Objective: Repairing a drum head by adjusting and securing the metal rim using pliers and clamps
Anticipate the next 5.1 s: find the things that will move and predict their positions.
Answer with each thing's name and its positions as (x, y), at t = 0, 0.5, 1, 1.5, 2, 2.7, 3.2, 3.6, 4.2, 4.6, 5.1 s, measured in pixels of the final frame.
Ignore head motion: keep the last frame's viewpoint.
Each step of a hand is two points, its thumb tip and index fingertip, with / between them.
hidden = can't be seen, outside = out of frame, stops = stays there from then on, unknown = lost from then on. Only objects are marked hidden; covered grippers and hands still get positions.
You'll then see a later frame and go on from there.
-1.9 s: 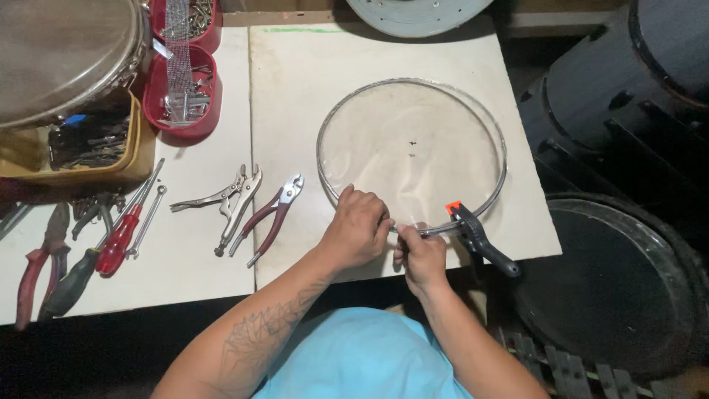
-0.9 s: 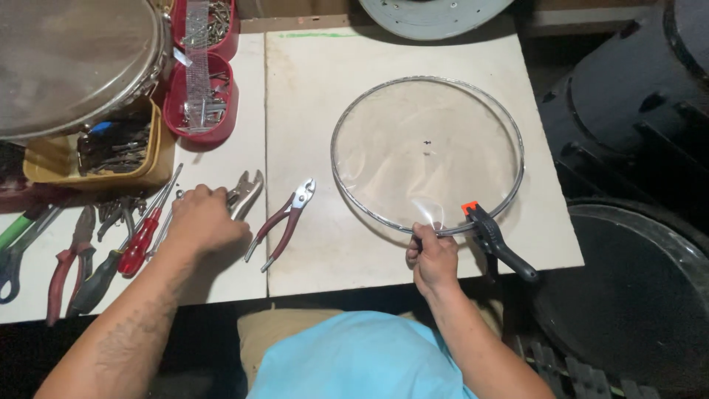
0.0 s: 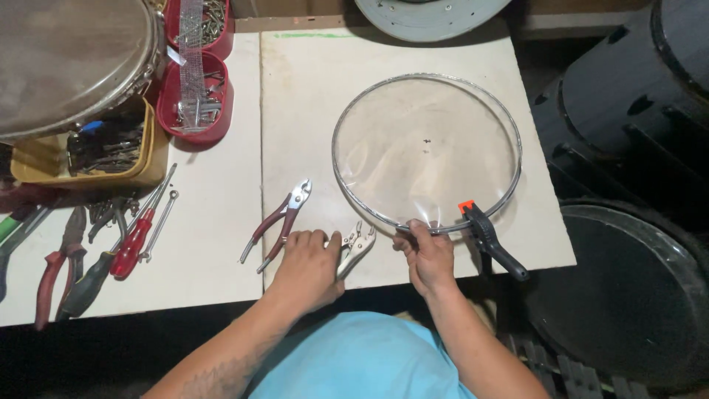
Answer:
silver locking pliers: (350, 253) (341, 258) (341, 258) (345, 255) (356, 278) (392, 274) (400, 271) (402, 271) (411, 269) stops
left hand: (340, 288)/(336, 235) (393, 217)/(386, 217) (396, 215)/(387, 215) (326, 272)/(316, 239) (348, 312)/(368, 274) (374, 306)/(386, 290) (375, 306)/(393, 284) stops
right hand: (411, 222)/(413, 225) (407, 222)/(411, 223) (399, 221)/(416, 224) (404, 221)/(417, 224) (406, 214)/(408, 213) (405, 214)/(415, 224) (404, 216)/(409, 218) (408, 222)/(414, 232) (406, 227)/(410, 240) stops

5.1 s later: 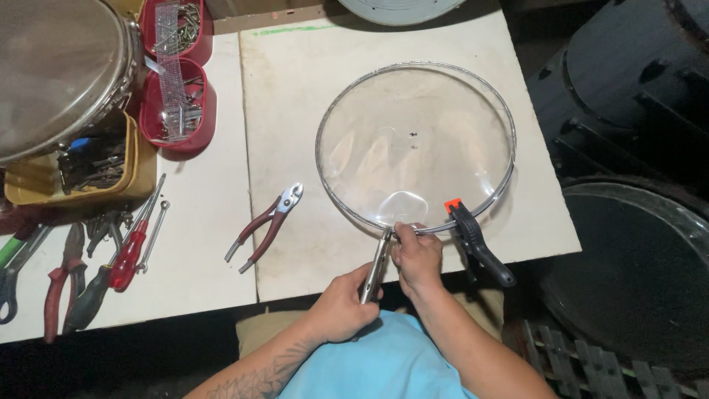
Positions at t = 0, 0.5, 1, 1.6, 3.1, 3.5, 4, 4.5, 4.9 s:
black spring clamp with orange tips: (472, 238) (472, 240) (473, 241) (475, 239) (476, 236) (475, 237) (475, 237) (469, 237) (458, 243)
left hand: (368, 308)/(388, 280) (370, 307)/(383, 296) (375, 304)/(384, 294) (372, 308)/(389, 282) (378, 310)/(388, 296) (380, 302)/(385, 296) (374, 307)/(379, 303) (369, 304)/(375, 298) (363, 303)/(368, 300)
right hand: (397, 222)/(404, 239) (398, 223)/(402, 237) (398, 224)/(401, 238) (399, 224)/(408, 240) (400, 224)/(407, 239) (399, 224)/(409, 241) (400, 225)/(405, 240) (396, 227)/(395, 237) (396, 248)/(393, 240)

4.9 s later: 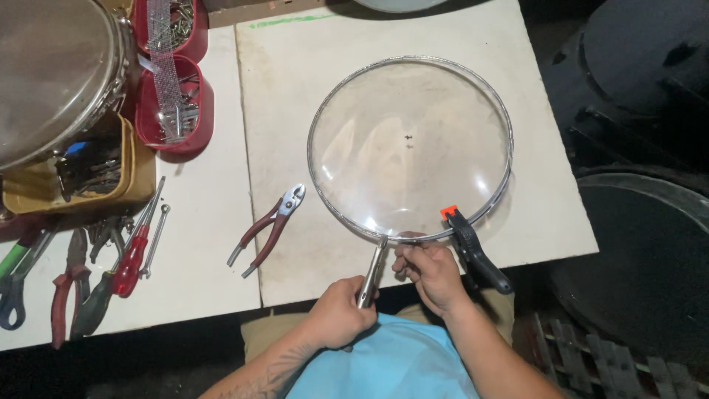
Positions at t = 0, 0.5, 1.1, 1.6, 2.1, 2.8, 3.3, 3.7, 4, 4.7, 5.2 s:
clear drum head with metal rim: (410, 149) (412, 146) (411, 147) (414, 144) (443, 128) (498, 136) (508, 151) (463, 114) (403, 131) (388, 141) (392, 167)
silver locking pliers: (370, 284) (371, 281) (372, 281) (367, 283) (356, 287) (352, 293) (351, 298) (355, 282) (360, 266) (381, 273) (366, 298)
black spring clamp with orange tips: (469, 245) (469, 248) (469, 245) (469, 248) (455, 280) (433, 334) (419, 348) (456, 294) (466, 224) (473, 228) (476, 271)
left hand: (369, 308)/(374, 304) (366, 310)/(375, 300) (366, 310)/(371, 303) (366, 307)/(374, 302) (349, 321)/(370, 304) (343, 325)/(365, 316) (346, 327)/(365, 321) (347, 316)/(364, 306) (369, 285)/(363, 293) (377, 241)/(361, 286) (263, 262)/(251, 242)
right hand: (403, 250)/(400, 240) (402, 250)/(396, 249) (402, 250)/(396, 248) (407, 250)/(401, 235) (393, 270)/(401, 241) (382, 290)/(389, 270) (382, 307)/(386, 284) (390, 273)/(403, 240) (385, 294)/(390, 265) (347, 340)/(335, 341) (316, 358)/(334, 377)

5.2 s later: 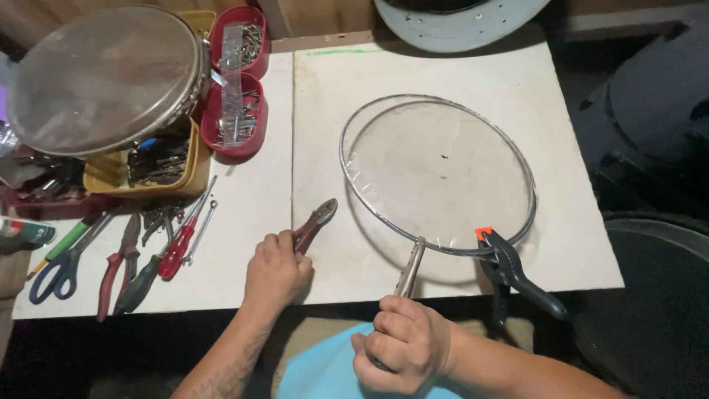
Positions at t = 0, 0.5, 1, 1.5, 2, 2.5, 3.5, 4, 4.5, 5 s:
clear drum head with metal rim: (438, 173) (437, 170) (439, 174) (446, 175) (442, 173) (447, 175) (451, 172) stops
silver locking pliers: (404, 287) (397, 278) (403, 282) (403, 281) (401, 279) (400, 275) (402, 273) (408, 270) stops
slip-joint pliers with dark red handles: (307, 231) (343, 248) (350, 246) (348, 248) (352, 248) (352, 248) (365, 250) (374, 254) (374, 252) (379, 260)
left hand: (297, 259)/(289, 239) (330, 282)/(350, 261) (341, 278)/(362, 257) (330, 281)/(335, 284) (336, 279)/(366, 259) (333, 280)/(346, 283) (345, 283)/(360, 285) (355, 286)/(381, 265) (354, 283)/(372, 280) (362, 289)/(376, 287)
right hand: (356, 335)/(371, 356) (344, 330)/(356, 346) (347, 334)/(364, 352) (352, 329)/(365, 348) (348, 327)/(364, 346) (345, 319)/(361, 337) (349, 316)/(365, 334) (351, 315)/(370, 337) (353, 311)/(378, 331) (355, 319)/(371, 338)

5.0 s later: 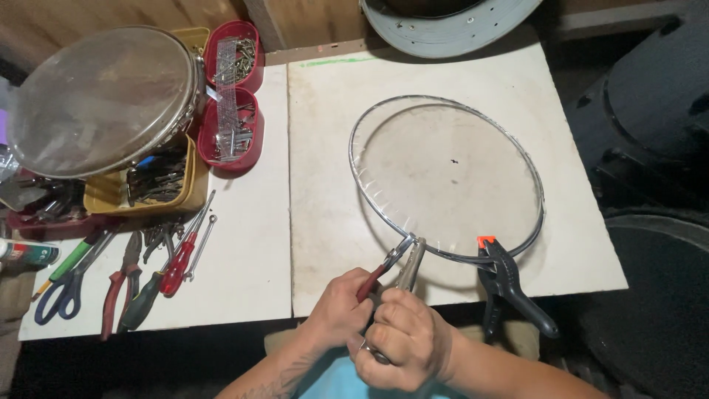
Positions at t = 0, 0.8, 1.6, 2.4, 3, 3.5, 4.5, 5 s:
clear drum head with metal rim: (446, 177) (451, 185) (455, 185) (454, 185) (457, 186) stops
silver locking pliers: (405, 284) (406, 300) stops
slip-joint pliers with dark red handles: (380, 270) (348, 265) (351, 257) (357, 265) (360, 264) (364, 266) (380, 275) (381, 278)
left hand: (363, 301)/(377, 298) (324, 302)/(341, 299) (323, 288)/(331, 289) (328, 297)/(338, 300) (333, 297)/(344, 299) (331, 297)/(338, 300) (340, 304)/(348, 309) (344, 309)/(351, 309)
right hand: (355, 336)/(371, 354) (364, 347)/(378, 363) (363, 350)/(379, 362) (364, 350)/(378, 363) (368, 349)/(380, 364) stops

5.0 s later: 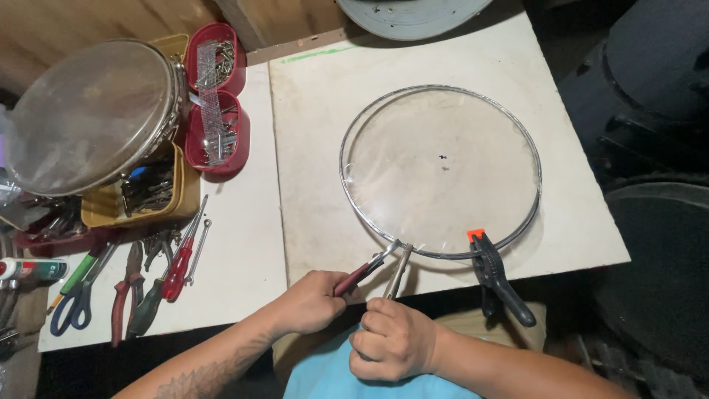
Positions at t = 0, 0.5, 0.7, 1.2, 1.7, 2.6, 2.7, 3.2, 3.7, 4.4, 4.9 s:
clear drum head with metal rim: (441, 171) (441, 170) (441, 170) (441, 171) (440, 171) (436, 182) (436, 178) (430, 147) (420, 148) (413, 152) (413, 152)
silver locking pliers: (392, 289) (393, 289) (392, 290) (393, 291) (393, 291) (417, 318) (414, 313) (367, 251) (359, 248) (294, 233) (301, 229)
slip-joint pliers with dark red handles: (362, 272) (365, 270) (366, 270) (356, 265) (343, 257) (362, 258) (359, 255) (279, 232) (263, 239) stops
black spring clamp with orange tips: (491, 270) (491, 271) (490, 270) (490, 271) (490, 271) (513, 287) (511, 284) (468, 239) (455, 242) (446, 245) (439, 244)
left hand: (335, 304)/(343, 304) (338, 307)/(351, 305) (341, 304)/(356, 304) (351, 299)/(338, 299) (321, 292)/(326, 292) (351, 278)/(363, 275) (349, 274)/(362, 270) (278, 256)/(265, 235) (332, 238)/(370, 252) (276, 254)/(283, 256) (372, 276)/(373, 263)
right hand: (354, 339)/(366, 354) (355, 339)/(365, 354) (353, 341)/(366, 354) (357, 339)/(370, 357) (355, 344)/(368, 357) (366, 383)/(399, 390) (371, 376)/(369, 381) (328, 289)/(338, 301) (313, 318)/(312, 309) (516, 235)/(510, 238) (467, 206)/(471, 210)

